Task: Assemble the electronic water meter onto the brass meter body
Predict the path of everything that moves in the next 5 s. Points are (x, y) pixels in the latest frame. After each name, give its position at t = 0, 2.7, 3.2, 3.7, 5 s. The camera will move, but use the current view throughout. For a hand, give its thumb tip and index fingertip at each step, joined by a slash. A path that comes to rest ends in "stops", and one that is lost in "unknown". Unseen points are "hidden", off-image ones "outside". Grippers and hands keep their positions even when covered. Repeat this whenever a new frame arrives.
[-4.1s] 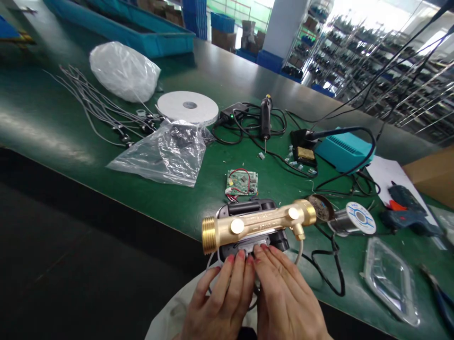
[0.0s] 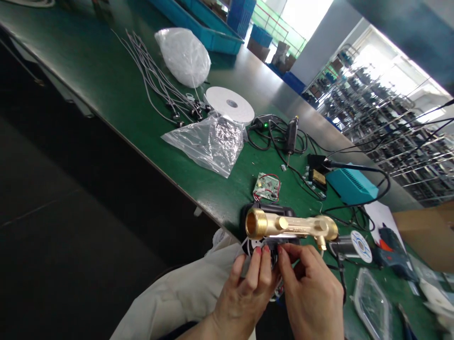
black electric screwdriver: (292, 135) outside outside (440, 248) (451, 254)
left hand: (269, 271)/(279, 256) (261, 269)/(287, 255) (258, 265)/(284, 253) (266, 272)/(291, 259) (267, 274)/(293, 260)

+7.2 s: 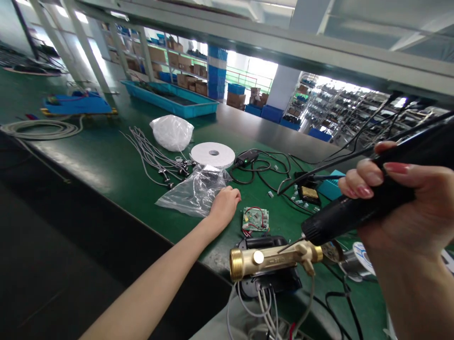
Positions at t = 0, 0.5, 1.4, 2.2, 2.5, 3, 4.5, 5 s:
black electric screwdriver: (379, 192) (387, 195) (392, 199) (366, 254) (366, 252) (369, 260) hidden (272, 161)
left hand: (240, 197)/(239, 200) (246, 316)/(255, 314) (266, 302)/(271, 286) outside/(279, 321) stops
right hand: (392, 172)/(380, 152) (434, 184)/(449, 178) outside (382, 292)/(375, 243) (364, 279)/(364, 238) (344, 281)/(359, 255) unknown

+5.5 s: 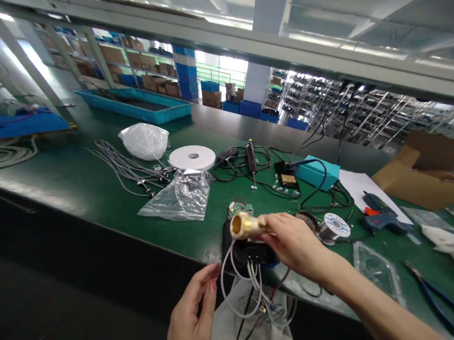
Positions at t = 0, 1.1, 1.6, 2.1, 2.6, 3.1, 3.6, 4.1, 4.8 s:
brass meter body with black housing: (252, 241) hidden (234, 204) (234, 204) (234, 204) (234, 204) hidden hidden hidden
clear plastic cover: (378, 272) (378, 272) (378, 272) (378, 270) (398, 273) (386, 277) (381, 275) (379, 273) (375, 271)
metal tweezers: hidden hidden hidden (394, 233) outside (430, 307) (439, 299) (422, 302) (421, 296)
right hand: (263, 234)/(262, 235) (351, 300)/(336, 309) unknown

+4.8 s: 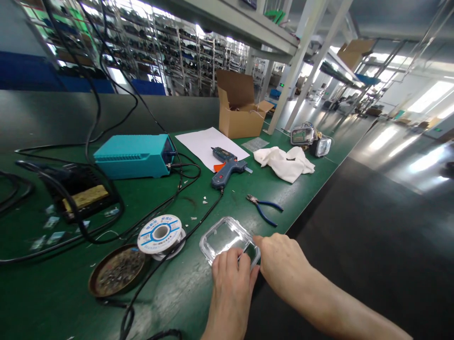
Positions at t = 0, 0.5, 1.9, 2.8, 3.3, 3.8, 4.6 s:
clear plastic cover: (229, 243) (229, 242) (228, 243) (228, 244) (231, 249) (228, 253) (231, 258)
metal tweezers: (257, 237) (255, 235) (250, 227) (251, 231) (262, 239) (259, 243) (263, 254)
left hand: (248, 262)/(248, 264) (252, 262)/(249, 261) (250, 259)/(247, 264) (249, 263)/(249, 264) (251, 270)/(250, 255) (248, 279)/(245, 257) (243, 289)/(248, 264)
right hand: (265, 257)/(256, 251) (266, 239)/(254, 239) (261, 227)/(251, 231) (264, 234)/(250, 231) (269, 244)/(259, 238) (267, 247)/(262, 250) (267, 254)/(264, 264)

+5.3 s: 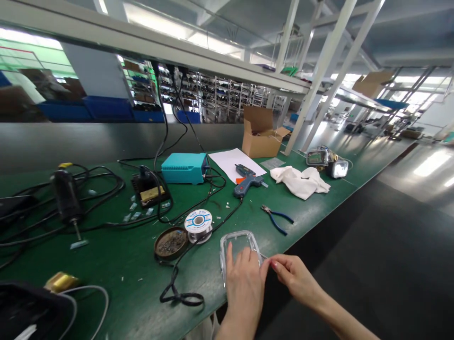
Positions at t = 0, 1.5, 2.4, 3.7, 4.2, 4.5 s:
clear plastic cover: (240, 255) (263, 270) (267, 290) (298, 248) (300, 220) (279, 243)
metal tweezers: (267, 258) (259, 224) stops
left hand: (264, 259)/(258, 263) (230, 259)/(230, 252) (270, 262)/(270, 291) unknown
right hand: (270, 260)/(269, 274) (263, 316)/(249, 255) (285, 305)/(241, 248) (319, 234)/(286, 211) (321, 215)/(303, 196) (286, 221)/(269, 216)

